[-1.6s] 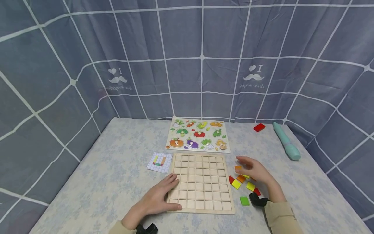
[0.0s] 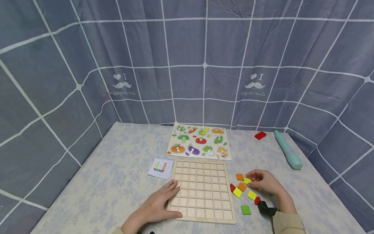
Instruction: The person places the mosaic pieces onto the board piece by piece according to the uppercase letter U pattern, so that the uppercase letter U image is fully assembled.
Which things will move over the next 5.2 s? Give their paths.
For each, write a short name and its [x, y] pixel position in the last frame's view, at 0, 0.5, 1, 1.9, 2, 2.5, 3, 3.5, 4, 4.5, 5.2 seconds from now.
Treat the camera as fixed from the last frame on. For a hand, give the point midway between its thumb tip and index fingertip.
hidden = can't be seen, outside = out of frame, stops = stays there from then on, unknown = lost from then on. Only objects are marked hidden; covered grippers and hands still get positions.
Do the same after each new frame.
yellow square tile: [248, 181] [240, 173] [212, 159] [186, 169] stops
right hand: [244, 182] [237, 173] [209, 160] [183, 169] [183, 169] [182, 170] [187, 166] [219, 159] [235, 179] [235, 188] [234, 192]

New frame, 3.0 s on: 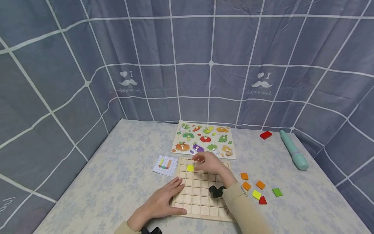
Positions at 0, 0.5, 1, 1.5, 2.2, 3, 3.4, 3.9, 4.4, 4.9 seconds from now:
yellow square tile: [242, 191] [242, 191] [242, 191] [242, 191] [242, 191] [241, 190] [241, 189] [237, 181] [212, 167] [191, 170]
right hand: [191, 165] [224, 158] [240, 179] [239, 188] [238, 191] [239, 192] [239, 192] [234, 183] [210, 169] [189, 171]

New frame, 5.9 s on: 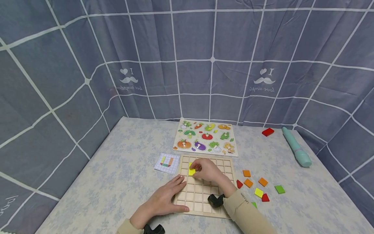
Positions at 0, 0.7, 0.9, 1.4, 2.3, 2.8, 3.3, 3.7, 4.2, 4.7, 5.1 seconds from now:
yellow square tile: [259, 193] [259, 193] [259, 193] [259, 193] [259, 193] [259, 193] [258, 192] [258, 192] [259, 193] [259, 191] [261, 185]
right hand: [190, 173] [190, 172] [195, 167] [235, 162] [261, 185] [259, 188] [257, 190] [257, 192] [256, 194] [256, 193] [258, 186]

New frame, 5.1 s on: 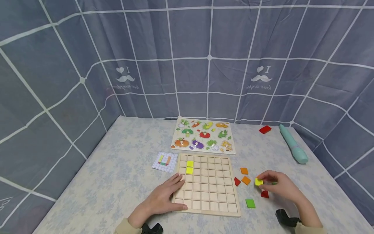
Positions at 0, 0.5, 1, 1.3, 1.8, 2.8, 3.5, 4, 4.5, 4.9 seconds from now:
yellow square tile: [259, 182] [240, 167] [209, 164] [199, 168] [192, 176] [189, 178] stops
right hand: [256, 183] [238, 168] [207, 165] [197, 169] [190, 176] [187, 179] [210, 159] [231, 164] [233, 176] [234, 180]

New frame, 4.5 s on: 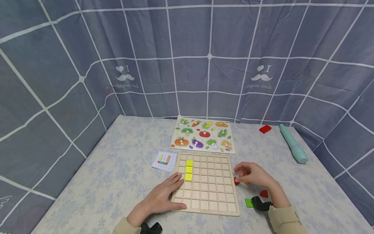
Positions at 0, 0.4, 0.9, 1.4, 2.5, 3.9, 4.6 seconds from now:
red quarter-circle tile: [237, 181] [237, 181] [237, 181] [238, 179] [230, 174] [189, 183] [188, 185]
right hand: [233, 176] [233, 180] [233, 179] [233, 180] [227, 176] [186, 185] [185, 186]

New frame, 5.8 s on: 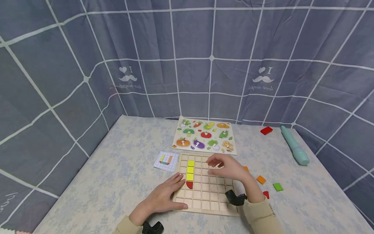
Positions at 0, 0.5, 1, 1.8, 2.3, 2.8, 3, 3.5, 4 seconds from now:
green square tile: [249, 204] [249, 204] [249, 204] [249, 204] [249, 203] [248, 199] [248, 197] [234, 183] [211, 177]
right hand: [205, 169] [233, 176] [238, 193] [242, 201] [242, 202] [242, 201] [242, 200] [227, 186] [204, 180]

